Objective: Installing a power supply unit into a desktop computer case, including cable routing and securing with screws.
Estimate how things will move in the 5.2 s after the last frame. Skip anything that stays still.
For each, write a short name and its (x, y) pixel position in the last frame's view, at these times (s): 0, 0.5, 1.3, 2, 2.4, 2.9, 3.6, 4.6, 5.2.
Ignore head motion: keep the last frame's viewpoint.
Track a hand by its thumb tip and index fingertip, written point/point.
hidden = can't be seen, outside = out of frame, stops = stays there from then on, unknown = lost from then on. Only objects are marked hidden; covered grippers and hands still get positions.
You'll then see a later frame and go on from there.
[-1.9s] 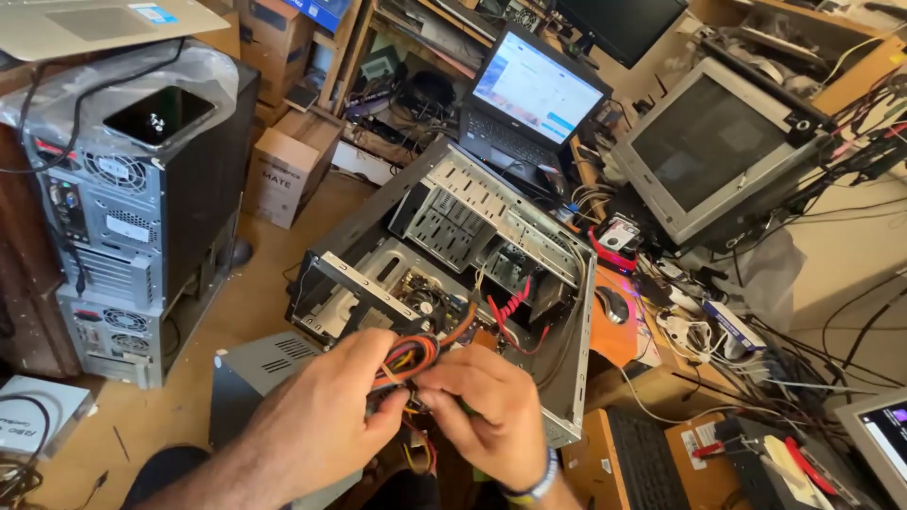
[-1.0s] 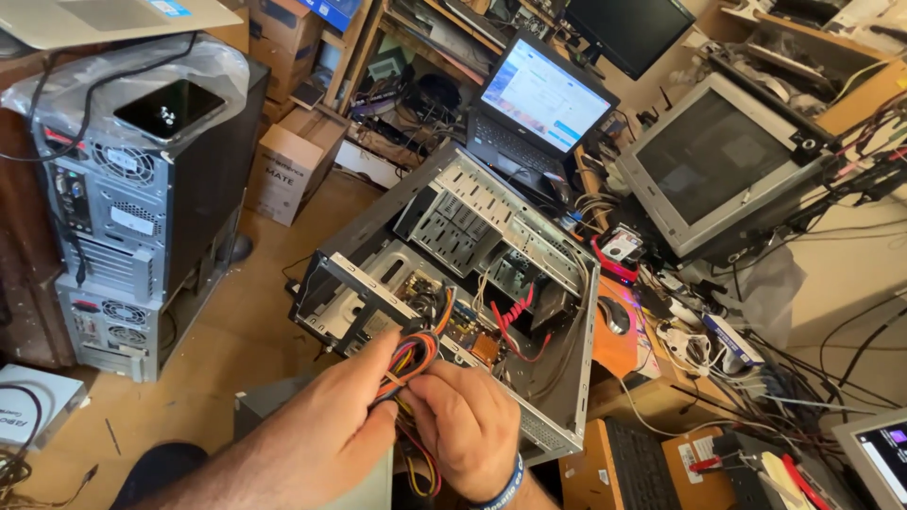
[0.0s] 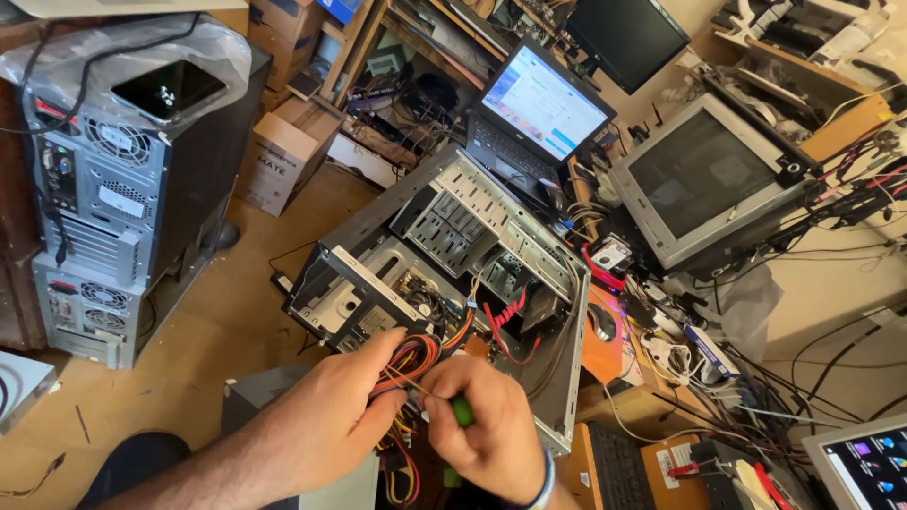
grey power supply unit with coloured cables: (269, 404) (257, 385) (327, 454) (359, 462) (286, 480) (240, 423) (249, 496) (235, 470) (193, 434)
green and black screwdriver: (462, 412) (499, 334) (473, 450) (480, 435) (484, 427) (487, 415) (519, 433) (463, 418) (465, 457)
thin tan rubber band: (408, 381) (442, 342) (455, 358) (437, 397) (438, 390) (417, 396) (451, 406) (419, 385) (419, 419)
left hand: (398, 392)/(411, 341) (397, 430)/(418, 342) (345, 384)/(363, 346) (343, 404)/(383, 400) (359, 393)/(324, 418) (359, 442)/(344, 450) (331, 406)/(325, 394) (317, 412)/(309, 409) outside/(307, 494)
right hand: (433, 398)/(443, 402) (457, 324)/(462, 339) (475, 380)/(468, 371) (462, 404)/(452, 409) (469, 393)/(469, 406) (463, 374)/(465, 388) (486, 419)/(492, 422) (419, 407)/(433, 412) (432, 391)/(432, 402)

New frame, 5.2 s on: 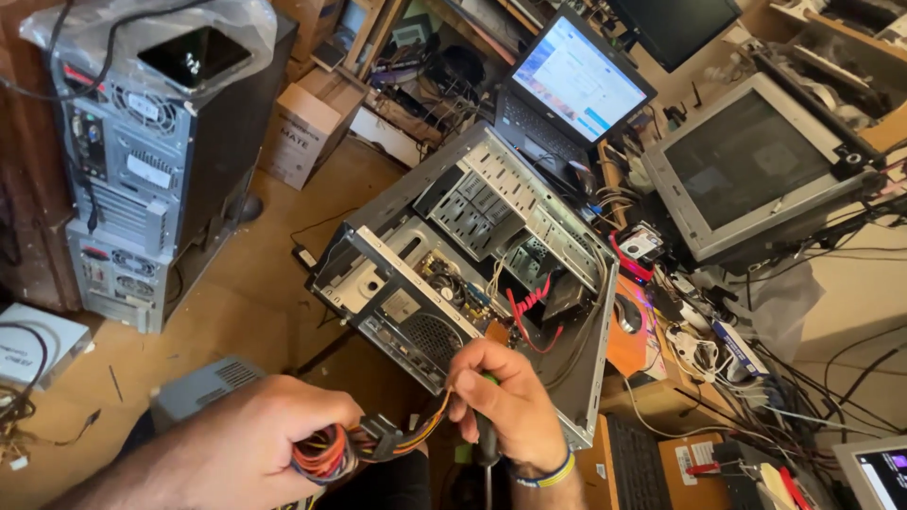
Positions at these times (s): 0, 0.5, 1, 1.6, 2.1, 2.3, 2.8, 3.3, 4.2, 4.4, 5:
grey power supply unit with coloured cables: (220, 404) (259, 453) (226, 464) (29, 445) (25, 438) (125, 455) (143, 475) (217, 479) (214, 427) (226, 443) (270, 355)
green and black screwdriver: (488, 442) (476, 414) (465, 387) (169, 103) (324, 232) (336, 318) (549, 328) (434, 355) (389, 457) (359, 425) hidden
thin tan rubber band: (442, 401) (434, 394) (426, 387) hidden hidden hidden hidden hidden hidden hidden hidden
left hand: (369, 491)/(329, 469) (350, 434)/(341, 430) (245, 329)/(243, 321) (229, 340)/(222, 342) (221, 333)/(214, 337) (219, 320)/(221, 312) (261, 389)/(277, 346) (264, 319)/(262, 342) (229, 295)/(252, 254) (216, 334)/(252, 311) outside
right hand: (456, 374)/(456, 384) (377, 474)/(356, 440) (430, 376)/(428, 379) outside (249, 184)/(246, 169) (285, 339)/(276, 273) (507, 316)/(522, 292) (395, 323)/(430, 334) (347, 482)/(337, 438) (351, 386)/(345, 415) (319, 378)/(264, 329)

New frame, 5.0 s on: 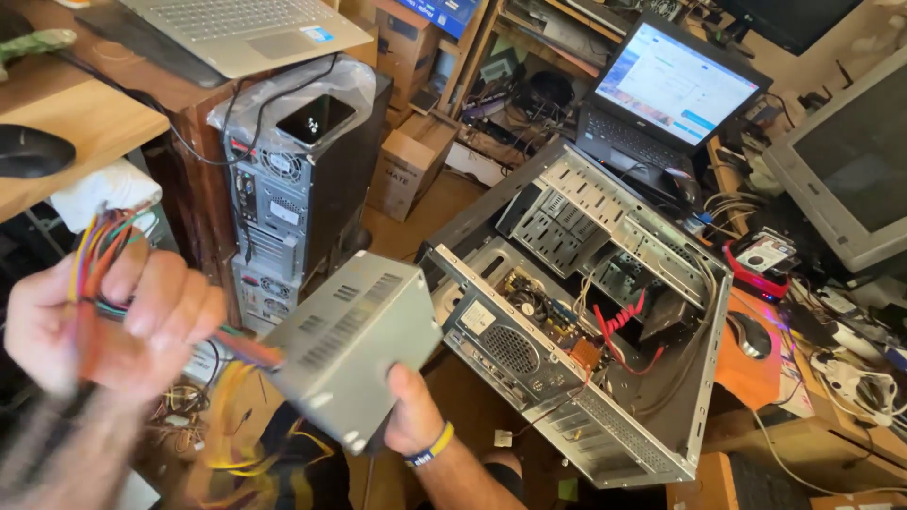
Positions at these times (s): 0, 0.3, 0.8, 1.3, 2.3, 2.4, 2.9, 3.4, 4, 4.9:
grey power supply unit with coloured cables: (354, 347) (371, 366) (351, 393) (322, 361) (288, 447) (291, 444) (243, 415) (505, 210) (572, 216) (513, 247)
green and black screwdriver: hidden hidden hidden hidden (413, 438) (416, 441) (457, 454) (601, 366) (761, 269) (656, 277)
left hand: (106, 266)/(116, 305) (130, 323)/(126, 287) (189, 408)/(210, 345) (296, 370)/(264, 330) outside/(284, 424) outside/(297, 383) (196, 386)/(227, 343) (394, 181)/(417, 116) (603, 229)/(605, 176) (524, 252)/(519, 211)
right hand: (398, 374)/(358, 332) (352, 429)/(389, 362) (351, 439)/(411, 345) (307, 423)/(354, 385) (375, 452)/(354, 382) (371, 434)/(368, 423) (438, 464)/(433, 449) (759, 345)/(738, 279) (660, 233)/(646, 224) (587, 246)/(573, 239)

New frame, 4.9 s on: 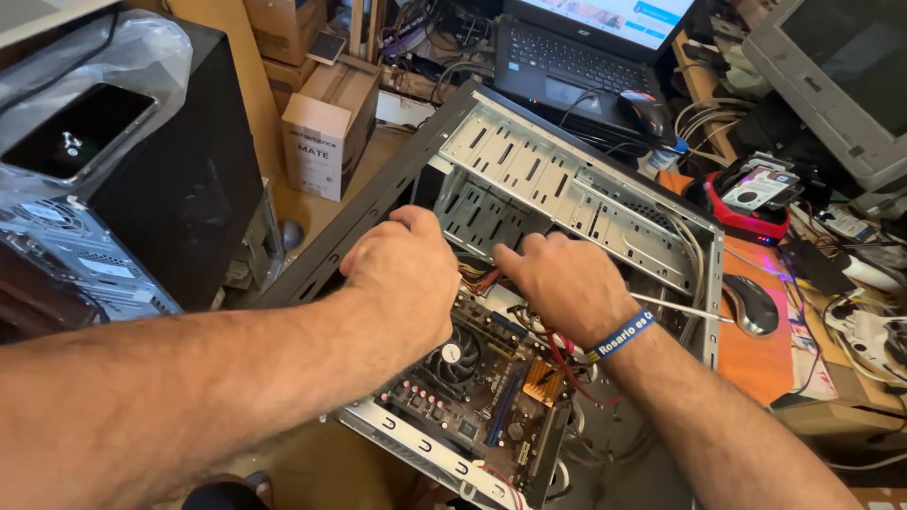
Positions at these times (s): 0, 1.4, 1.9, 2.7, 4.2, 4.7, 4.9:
grey power supply unit with coloured cables: (418, 290) (388, 290) (362, 284) (375, 297) (351, 334) (342, 344) (346, 343)
green and black screwdriver: (631, 297) hidden hidden (469, 299) (453, 325) (461, 344) (467, 343)
left hand: (434, 299)/(413, 240) (400, 252)/(360, 236) (378, 257)/(342, 233) (294, 366)/(277, 315) (286, 387)/(267, 294) (311, 418)/(263, 330) (334, 441)/(258, 328)
right hand: (528, 263)/(508, 254) (511, 243)/(492, 215) (497, 265)/(473, 228) (421, 238)/(420, 268) (414, 262)/(424, 319) (397, 273)/(393, 279) (399, 276)/(397, 275)

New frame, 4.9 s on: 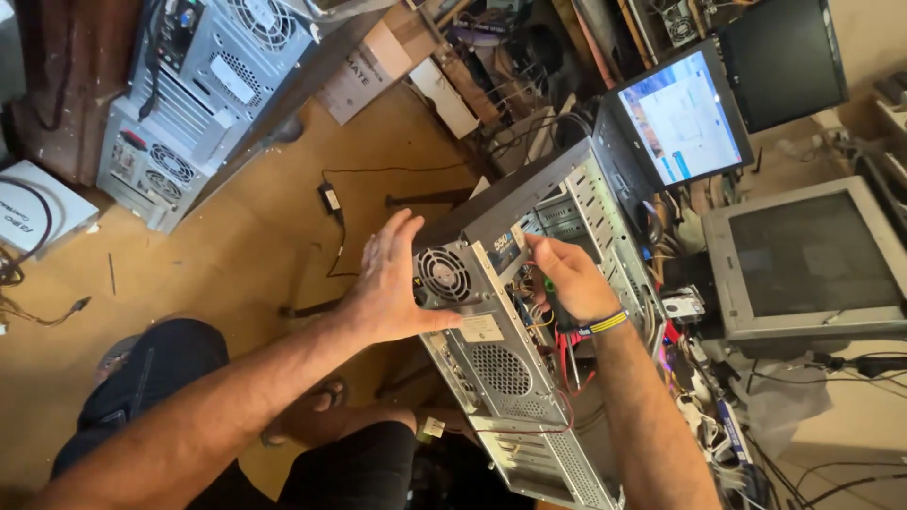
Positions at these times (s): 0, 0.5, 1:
left hand: (465, 326)/(422, 219) (410, 276)/(404, 216) outside
right hand: (543, 242)/(518, 238) (544, 282)/(562, 235) (688, 411)/(683, 359)

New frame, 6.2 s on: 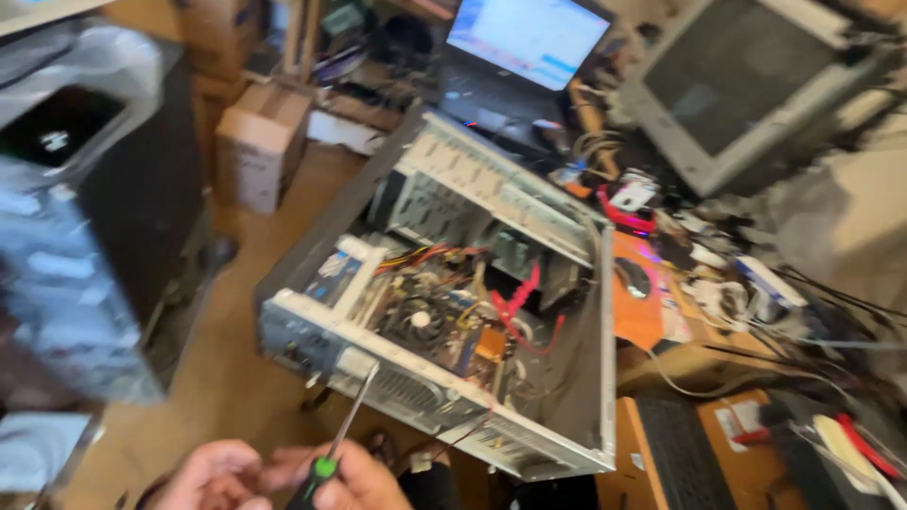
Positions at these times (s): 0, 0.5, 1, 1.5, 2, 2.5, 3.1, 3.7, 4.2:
green and black screwdriver: (329, 460) (273, 475) (244, 487) (231, 487) (254, 472) (266, 461) (269, 457) (259, 447) hidden
small metal screw: (376, 368) (346, 351) (330, 361) (313, 361) (325, 357) (333, 347) (333, 345) hidden hidden
left hand: (257, 507)/(253, 459) outside outside outside outside outside outside outside/(217, 472) unknown
right hand: (313, 486)/(290, 474) (284, 451)/(245, 435) (338, 324)/(365, 258) (311, 331)/(361, 219) (323, 326)/(366, 238) (322, 326)/(366, 239) (322, 326)/(363, 240) (322, 325)/(359, 247) (316, 329)/(355, 252)

